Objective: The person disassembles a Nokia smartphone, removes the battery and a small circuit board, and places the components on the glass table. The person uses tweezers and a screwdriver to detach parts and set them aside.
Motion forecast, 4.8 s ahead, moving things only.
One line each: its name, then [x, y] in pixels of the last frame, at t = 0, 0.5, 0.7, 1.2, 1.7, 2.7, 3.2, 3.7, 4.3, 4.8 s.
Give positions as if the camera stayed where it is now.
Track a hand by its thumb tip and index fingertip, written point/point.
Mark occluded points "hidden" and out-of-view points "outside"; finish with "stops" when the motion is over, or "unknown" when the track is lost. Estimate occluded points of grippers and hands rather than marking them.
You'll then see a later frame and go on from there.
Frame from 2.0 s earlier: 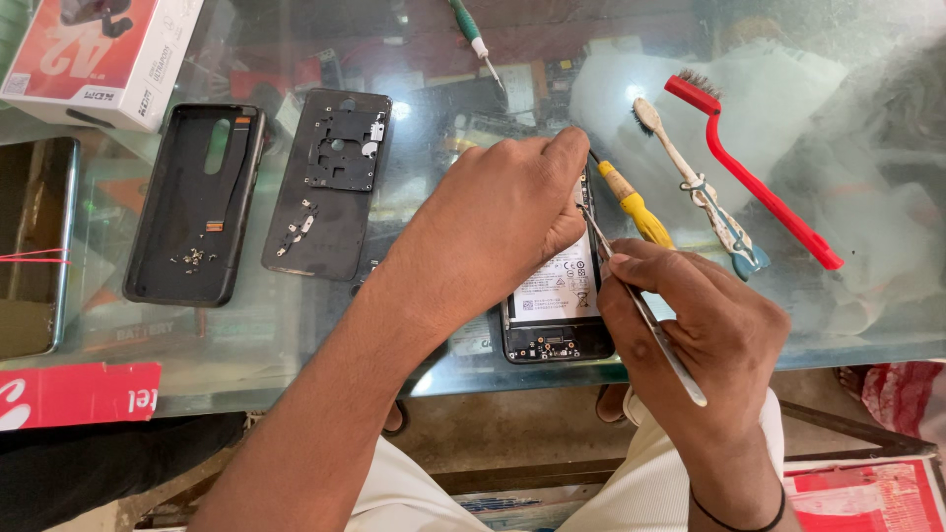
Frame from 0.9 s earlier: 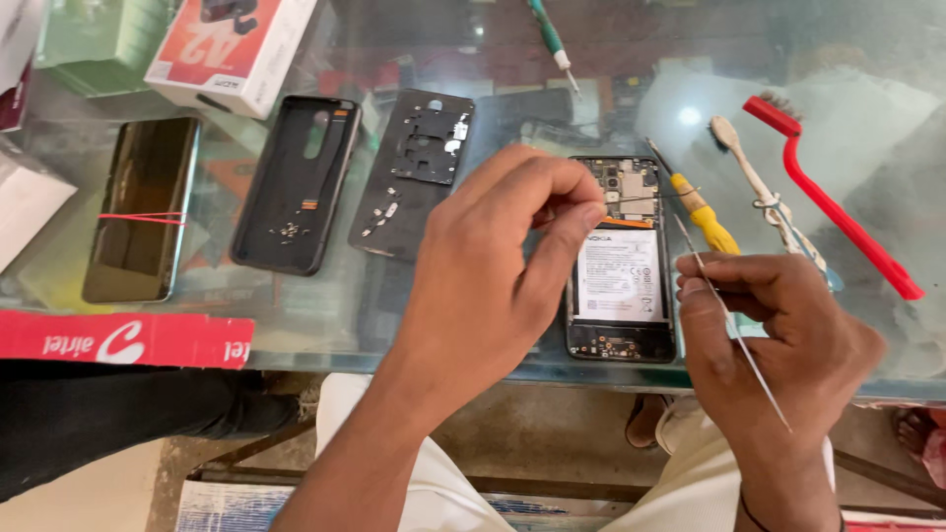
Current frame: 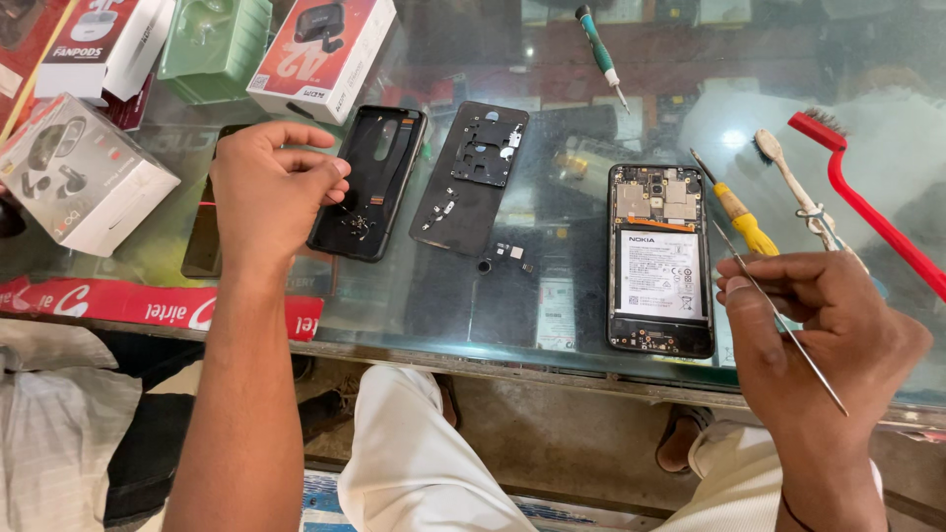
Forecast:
metal tweezers: [779, 321] [780, 320] [780, 321] [780, 321] [780, 321] [779, 321] [784, 320] [838, 345] [836, 349] [772, 336]
thin black antenna cable: hidden [353, 163] [350, 160] [352, 158] [352, 156] [340, 178] [355, 174] stops
left hand: [340, 166]/[330, 144] [340, 150]/[327, 137] [341, 146]/[327, 137] [347, 151]/[334, 135] [343, 152]/[331, 135] [340, 154]/[320, 140] [328, 147]/[308, 136] [597, 181]/[597, 161] [637, 234]/[626, 223] [658, 223]/[639, 215]
right hand: [739, 270]/[760, 270] [739, 271]/[758, 267] [741, 273]/[758, 270] [741, 272]/[761, 268] [739, 271]/[760, 268] [739, 271]/[757, 268] [742, 271]/[760, 268] [789, 284]/[796, 290] [791, 283]/[793, 279] [732, 301]/[732, 283]

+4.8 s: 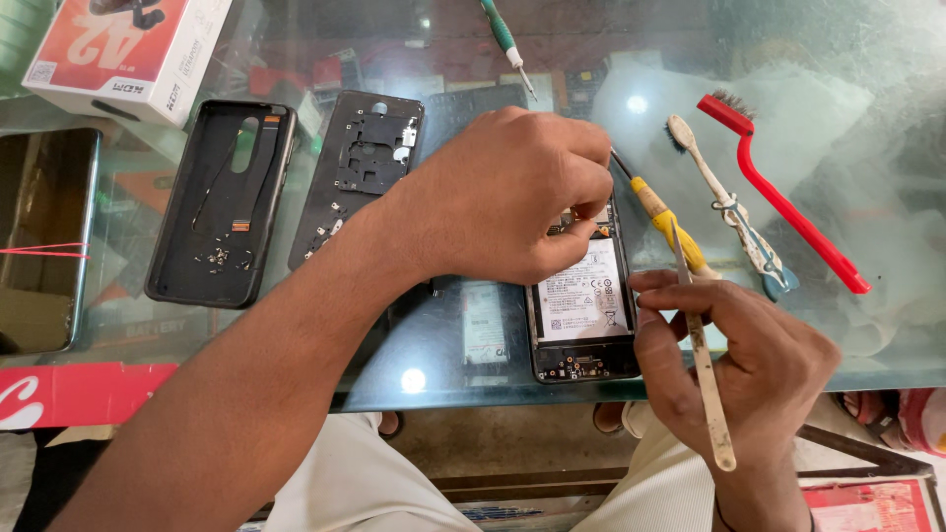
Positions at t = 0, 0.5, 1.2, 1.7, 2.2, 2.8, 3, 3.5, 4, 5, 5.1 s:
metal tweezers: [701, 347] [688, 351] [659, 329] [684, 318] [677, 315] [674, 310] [676, 301] [570, 294] [573, 296] [859, 213] [881, 298]
left hand: [577, 229]/[556, 222] [585, 222]/[570, 213] [595, 212]/[578, 201] [559, 248]/[592, 204] [557, 302]/[609, 197] [501, 367]/[621, 218] [499, 364]/[635, 192] [509, 360]/[627, 193] [516, 361]/[636, 187] [585, 235]/[574, 228] [584, 229]/[569, 218]
right hand: [659, 309]/[657, 289] [624, 309]/[645, 300] [555, 379]/[641, 299] [587, 355]/[665, 302] [587, 353]/[670, 299] [595, 361]/[677, 308] [598, 366]/[687, 296] [611, 355]/[660, 272] [581, 300]/[602, 229] [816, 225]/[851, 196] [679, 304]/[708, 245]

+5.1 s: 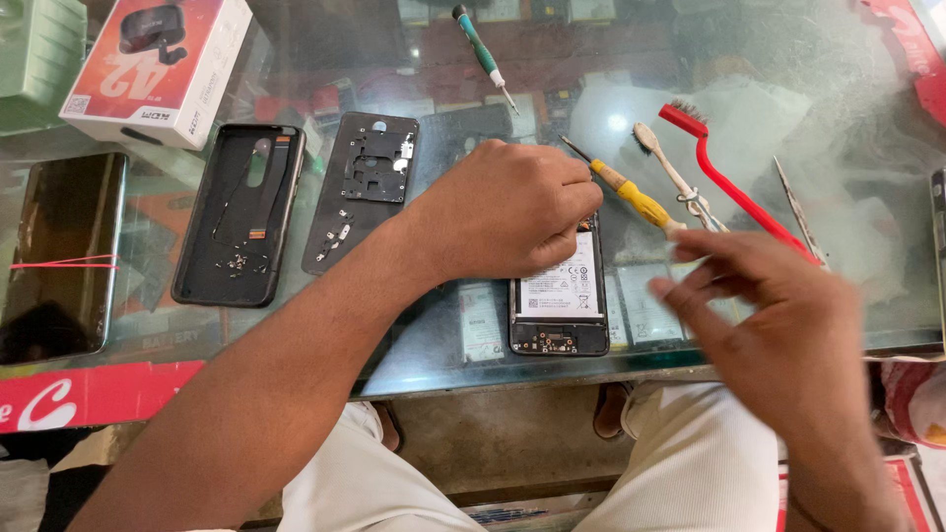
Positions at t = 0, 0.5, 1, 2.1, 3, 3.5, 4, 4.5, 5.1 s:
Nokia battery: [560, 275] [560, 275] [560, 275] [554, 270] [557, 267] [549, 261] [572, 269] [583, 270] [685, 267]
left hand: [568, 225]/[553, 216] [573, 217]/[567, 202] [556, 242]/[594, 179] [569, 361]/[497, 231] [577, 357]/[504, 232] [579, 362]/[506, 234] [583, 359]/[509, 236] [582, 359]/[513, 235] [601, 360]/[517, 230]
right hand: [655, 285]/[676, 232] [570, 343]/[609, 224] [587, 337]/[601, 225] [600, 325]/[627, 219] [576, 264]/[632, 187] [570, 257]/[637, 203] [597, 261]/[659, 213] [611, 263]/[680, 220] [725, 285]/[765, 272]

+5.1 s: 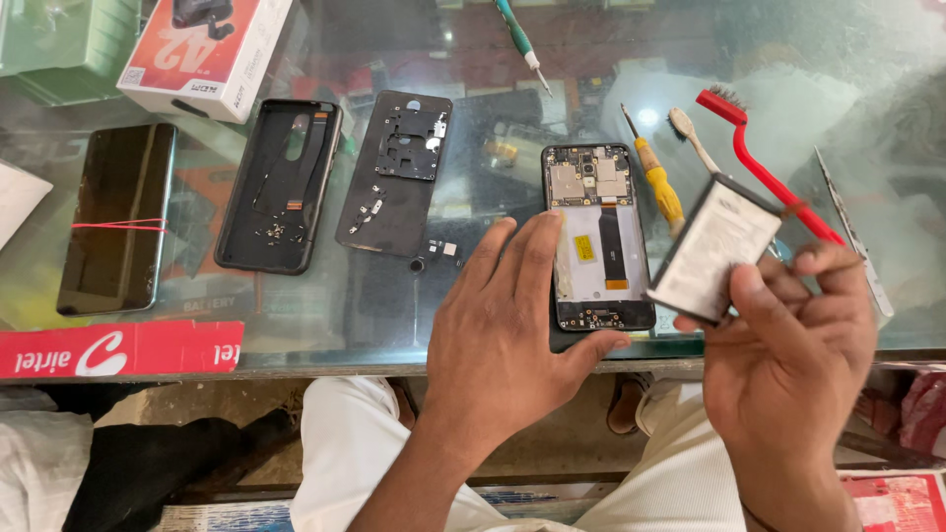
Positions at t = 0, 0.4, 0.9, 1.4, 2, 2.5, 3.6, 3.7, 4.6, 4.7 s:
Nokia battery: [715, 251] [698, 382] [646, 433] [662, 486] [668, 428] [594, 359] [390, 64] [390, 64] [401, 71] [400, 74]
left hand: [622, 345]/[545, 210] [603, 412]/[595, 369] [597, 460]/[588, 414] [591, 442]/[582, 439] [604, 438]/[590, 407] [564, 395]/[562, 360] [354, 68]/[343, 44] [359, 65]/[349, 46] [368, 75]/[362, 70] [368, 79]/[360, 83]
right hand: [755, 275]/[798, 264] [727, 399]/[734, 353] [653, 444]/[649, 413] [646, 461]/[675, 433] [662, 417]/[678, 392] [629, 397]/[643, 357] [717, 272]/[737, 262] stops

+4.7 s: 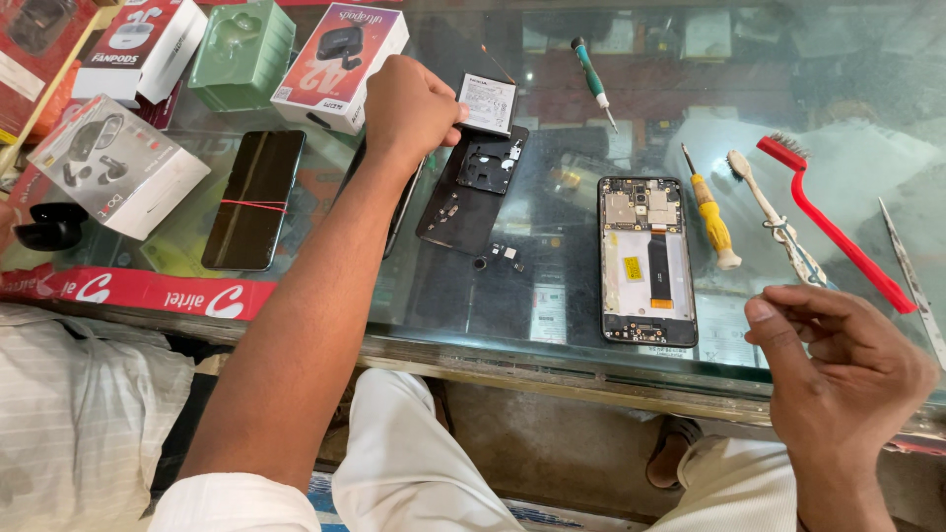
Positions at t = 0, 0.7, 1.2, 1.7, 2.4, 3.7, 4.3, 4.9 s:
left hand: [459, 108]/[451, 111] [471, 132]/[451, 132] [630, 366]/[626, 330] [628, 376]/[634, 335] [617, 223]/[620, 193] [622, 225]/[621, 199] [626, 236]/[634, 186] [623, 236]/[643, 181]
right hand: [762, 298]/[777, 297] [760, 297]/[778, 290] [718, 323]/[730, 310] [679, 353]/[685, 333] [676, 360]/[687, 321] [674, 361]/[684, 323] stops

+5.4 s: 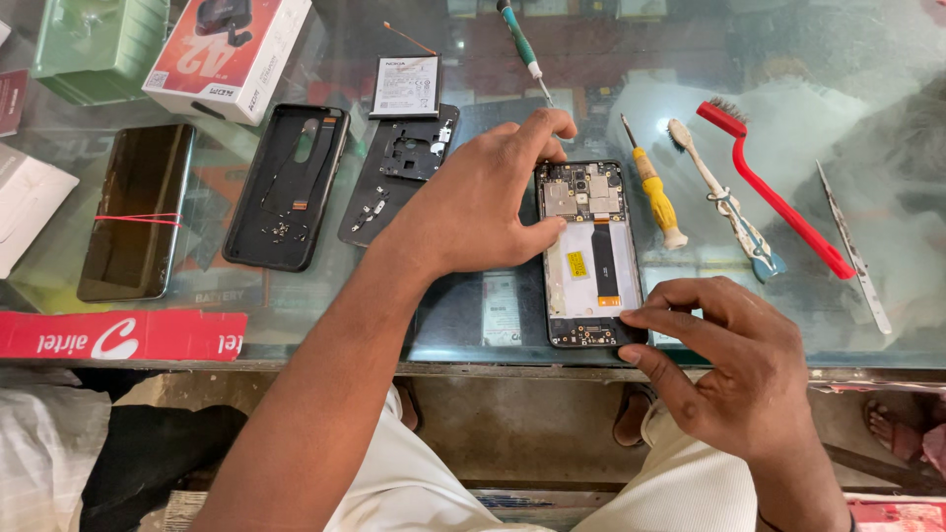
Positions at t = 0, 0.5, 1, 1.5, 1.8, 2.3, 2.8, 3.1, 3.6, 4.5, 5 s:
metal tweezers: [853, 248] [853, 248] [853, 248] [853, 248] [853, 248] [853, 248] [853, 248] [853, 248] [853, 248] [841, 237] [868, 292]
red cleaning brush: [772, 197] [772, 197] [772, 197] [772, 197] [772, 197] [772, 197] [772, 197] [772, 197] [772, 197] [809, 187] [809, 187]
left hand: [558, 227]/[569, 131] [561, 223]/[574, 135] [537, 188]/[544, 134] [551, 317]/[550, 290] [558, 338]/[560, 305] [571, 362]/[558, 321] [568, 364]/[553, 325] [566, 369]/[549, 321] [549, 339]/[536, 308] [547, 356]/[542, 315] [548, 355]/[540, 317]
right hand: [629, 349]/[635, 311] [626, 351]/[635, 313] [626, 351]/[634, 311] [625, 354]/[638, 305] [627, 355]/[642, 305] [627, 353]/[637, 310] [680, 318]/[704, 295] [786, 302]/[823, 290] [859, 261]/[886, 238] [858, 296]/[868, 278] [857, 344]/[885, 334]

